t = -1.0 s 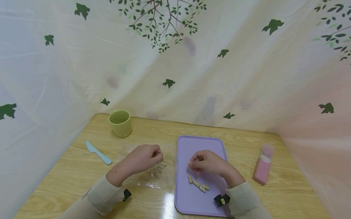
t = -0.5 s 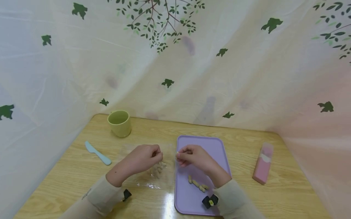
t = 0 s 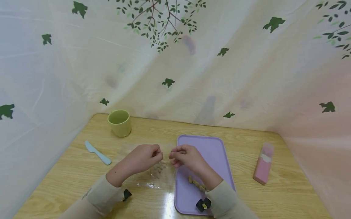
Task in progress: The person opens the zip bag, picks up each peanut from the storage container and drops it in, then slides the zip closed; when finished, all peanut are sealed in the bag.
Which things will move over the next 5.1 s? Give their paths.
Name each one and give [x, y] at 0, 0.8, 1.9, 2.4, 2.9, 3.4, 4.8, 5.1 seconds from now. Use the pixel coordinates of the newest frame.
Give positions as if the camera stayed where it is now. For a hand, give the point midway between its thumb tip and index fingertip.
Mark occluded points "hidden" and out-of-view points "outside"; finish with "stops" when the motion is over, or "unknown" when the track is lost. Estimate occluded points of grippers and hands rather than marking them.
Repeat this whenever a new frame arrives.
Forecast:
peanut in shell: [190, 179] [190, 179] [190, 180] [190, 179] [185, 166] [175, 159] hidden hidden
right hand: [172, 153] [188, 161] [189, 178] [190, 177] [185, 164] [177, 155] [193, 174] [194, 179]

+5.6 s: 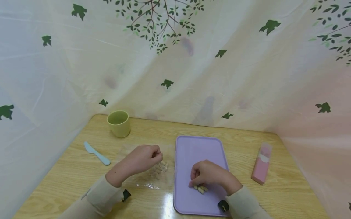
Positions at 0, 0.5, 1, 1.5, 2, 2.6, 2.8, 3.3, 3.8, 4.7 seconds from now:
peanut in shell: [195, 186] [194, 185] [188, 164] [173, 159] hidden hidden hidden hidden hidden hidden
peanut in shell: [204, 188] [204, 188] [204, 188] [204, 188] [204, 188] [204, 188] [204, 188] [205, 189] [205, 188] [190, 167]
right hand: [192, 183] [192, 181] [189, 162] [175, 155] [176, 152] [192, 162] [200, 172] [205, 186] [205, 189] [191, 170]

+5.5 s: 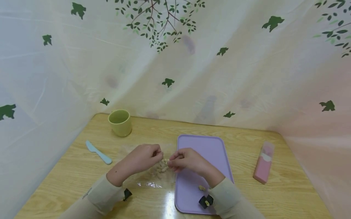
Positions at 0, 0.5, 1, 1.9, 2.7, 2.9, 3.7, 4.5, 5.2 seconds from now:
peanut in shell: [202, 188] [202, 188] [202, 188] [201, 189] [197, 177] [191, 167] [167, 159] hidden hidden
right hand: [170, 162] [177, 158] [191, 167] [203, 189] [200, 179] [193, 170] [169, 158] [182, 176] [175, 184]

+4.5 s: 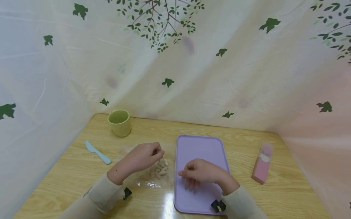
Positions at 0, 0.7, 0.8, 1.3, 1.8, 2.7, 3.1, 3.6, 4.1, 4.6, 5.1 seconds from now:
clear zip bag with peanuts: [149, 166] [150, 166] [150, 166] [146, 175] [150, 175] [162, 165] [166, 164] [165, 165] [164, 167] [163, 169] [164, 169]
left hand: [162, 155] [170, 141] [170, 142] [163, 139] [166, 146] [150, 130] [145, 132] [144, 133] [153, 145] [159, 151] [161, 152]
right hand: [183, 176] [175, 184] [175, 183] [180, 175] [182, 175] [195, 152] [199, 153] [197, 153] [182, 155] [173, 156] [172, 157]

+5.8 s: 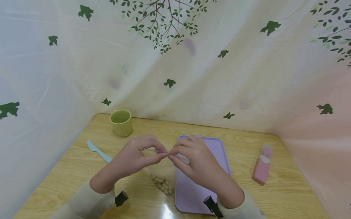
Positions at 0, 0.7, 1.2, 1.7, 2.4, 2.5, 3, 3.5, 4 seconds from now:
clear zip bag with peanuts: [166, 170] [166, 169] [167, 171] [166, 171] [165, 172] [165, 172] [165, 170] [163, 155] [155, 157]
left hand: [165, 156] [160, 152] [158, 155] [159, 151] [166, 159] [166, 159] [163, 151] [161, 122] [157, 126]
right hand: [170, 158] [177, 159] [181, 163] [183, 167] [180, 161] [181, 162] [182, 157] [191, 132] [189, 137]

